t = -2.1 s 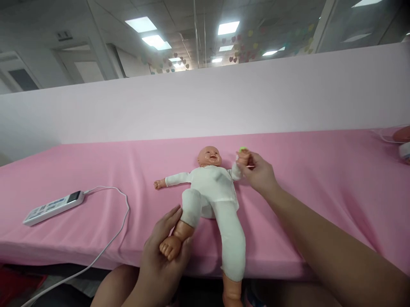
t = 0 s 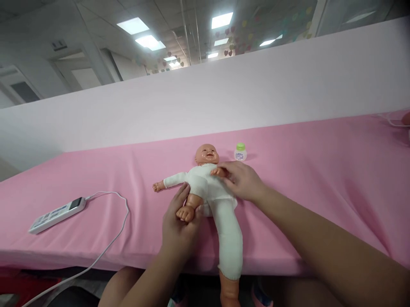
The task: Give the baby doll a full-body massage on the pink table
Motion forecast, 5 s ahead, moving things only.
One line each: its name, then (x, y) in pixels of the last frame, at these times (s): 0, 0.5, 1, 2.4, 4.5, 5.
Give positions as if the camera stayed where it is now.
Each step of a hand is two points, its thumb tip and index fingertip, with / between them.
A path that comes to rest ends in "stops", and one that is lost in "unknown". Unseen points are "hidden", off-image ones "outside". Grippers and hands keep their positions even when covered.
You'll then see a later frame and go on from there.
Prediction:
left hand: (198, 207)/(188, 187) (197, 220)/(188, 195) (184, 262)/(178, 235) (200, 206)/(189, 186) (160, 189)/(156, 178) (161, 177)/(153, 173)
right hand: (223, 177)/(216, 171) (231, 167)/(230, 157) (252, 164)/(256, 166) (227, 168)/(226, 157) unknown

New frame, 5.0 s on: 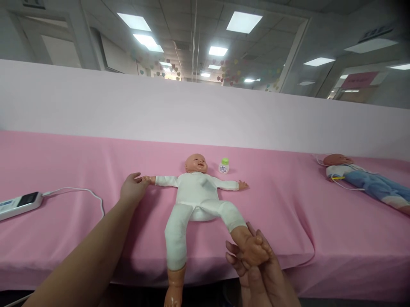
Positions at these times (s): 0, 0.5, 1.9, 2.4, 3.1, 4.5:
left hand: (150, 179)/(140, 174) (162, 170)/(158, 174) unknown
right hand: (253, 267)/(258, 235) (245, 251)/(250, 224) (237, 281)/(235, 257) (231, 274)/(228, 248) (208, 209)/(210, 191) (231, 253)/(229, 231)

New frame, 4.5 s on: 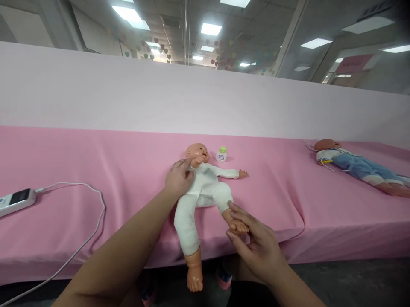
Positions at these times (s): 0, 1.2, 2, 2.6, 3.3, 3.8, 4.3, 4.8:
left hand: (189, 171)/(192, 160) (174, 165)/(174, 165) (187, 171)/(190, 162) (189, 175)/(194, 163) (169, 161)/(168, 161) unknown
right hand: (232, 233)/(230, 213) (237, 250)/(234, 227) (230, 233)/(227, 213) (211, 198)/(209, 185) (229, 264)/(223, 241) (227, 256)/(222, 235) (210, 208)/(209, 193) (213, 231)/(211, 210)

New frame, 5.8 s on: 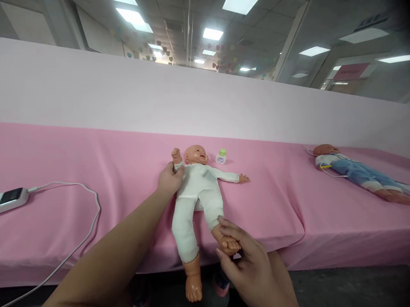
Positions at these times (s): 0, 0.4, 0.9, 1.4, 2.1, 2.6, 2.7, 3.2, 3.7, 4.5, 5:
left hand: (182, 168)/(180, 169) (191, 177)/(194, 165) (189, 175)/(190, 165) (173, 165)/(173, 170) (175, 165)/(174, 171) (189, 175)/(193, 164) unknown
right hand: (223, 247)/(220, 230) (214, 212)/(212, 197) (211, 204)/(212, 191) (235, 248)/(234, 230) (231, 256)/(223, 237) (219, 208)/(218, 194) (216, 206)/(216, 192) (221, 214)/(222, 200) (239, 267)/(229, 249) (238, 272)/(228, 250) (244, 245)/(237, 231)

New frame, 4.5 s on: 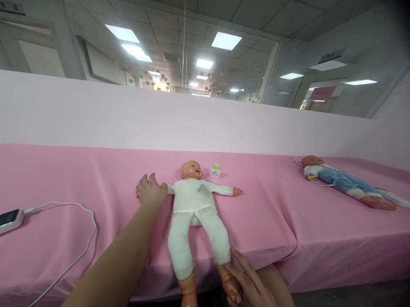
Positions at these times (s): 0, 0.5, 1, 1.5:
left hand: (162, 183)/(153, 175) (176, 178)/(172, 169) (185, 183)/(180, 174) (183, 185)/(179, 177)
right hand: (236, 290)/(225, 265) (239, 257)/(233, 245) (205, 197)/(213, 204) (203, 193)/(211, 199)

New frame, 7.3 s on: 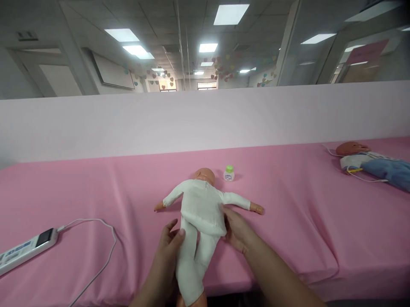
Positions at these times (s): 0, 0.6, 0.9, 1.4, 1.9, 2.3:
left hand: (185, 226)/(180, 218) (193, 225)/(189, 222) (194, 229)/(192, 227) (200, 253)/(208, 224) (207, 243)/(210, 215) (209, 239)/(210, 213)
right hand: (219, 202)/(212, 205) (223, 230)/(221, 205) (223, 230)/(219, 207) (209, 255)/(207, 222) (206, 241)/(207, 214) (206, 237)/(206, 210)

